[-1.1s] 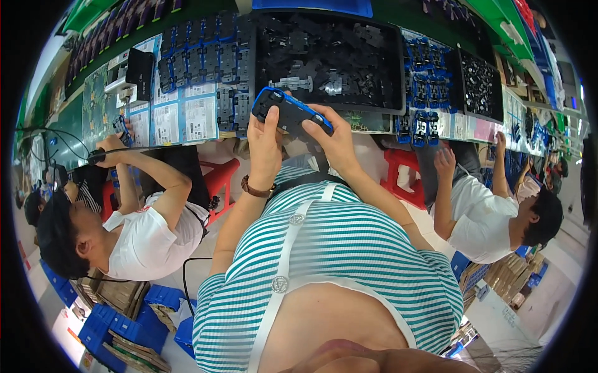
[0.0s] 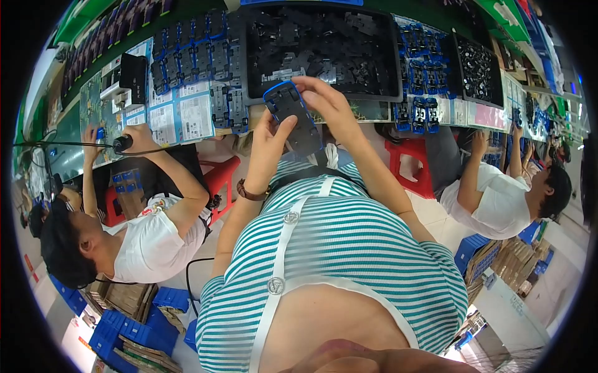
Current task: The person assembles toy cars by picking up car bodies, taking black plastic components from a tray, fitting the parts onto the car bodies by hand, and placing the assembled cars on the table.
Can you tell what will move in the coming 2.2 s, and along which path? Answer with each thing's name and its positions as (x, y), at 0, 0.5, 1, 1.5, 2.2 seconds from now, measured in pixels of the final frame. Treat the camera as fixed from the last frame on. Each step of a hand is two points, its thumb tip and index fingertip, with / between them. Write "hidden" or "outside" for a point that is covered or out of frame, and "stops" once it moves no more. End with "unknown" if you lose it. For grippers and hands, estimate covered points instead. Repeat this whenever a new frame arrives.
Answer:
left hand: (293, 118)/(290, 104) (302, 120)/(296, 106) (290, 116)/(286, 104) (297, 120)/(291, 106) (304, 136)/(290, 111)
right hand: (301, 99)/(296, 81) (289, 109)/(296, 79) (294, 96)/(290, 86) (290, 101)/(289, 83) (311, 106)/(303, 86)

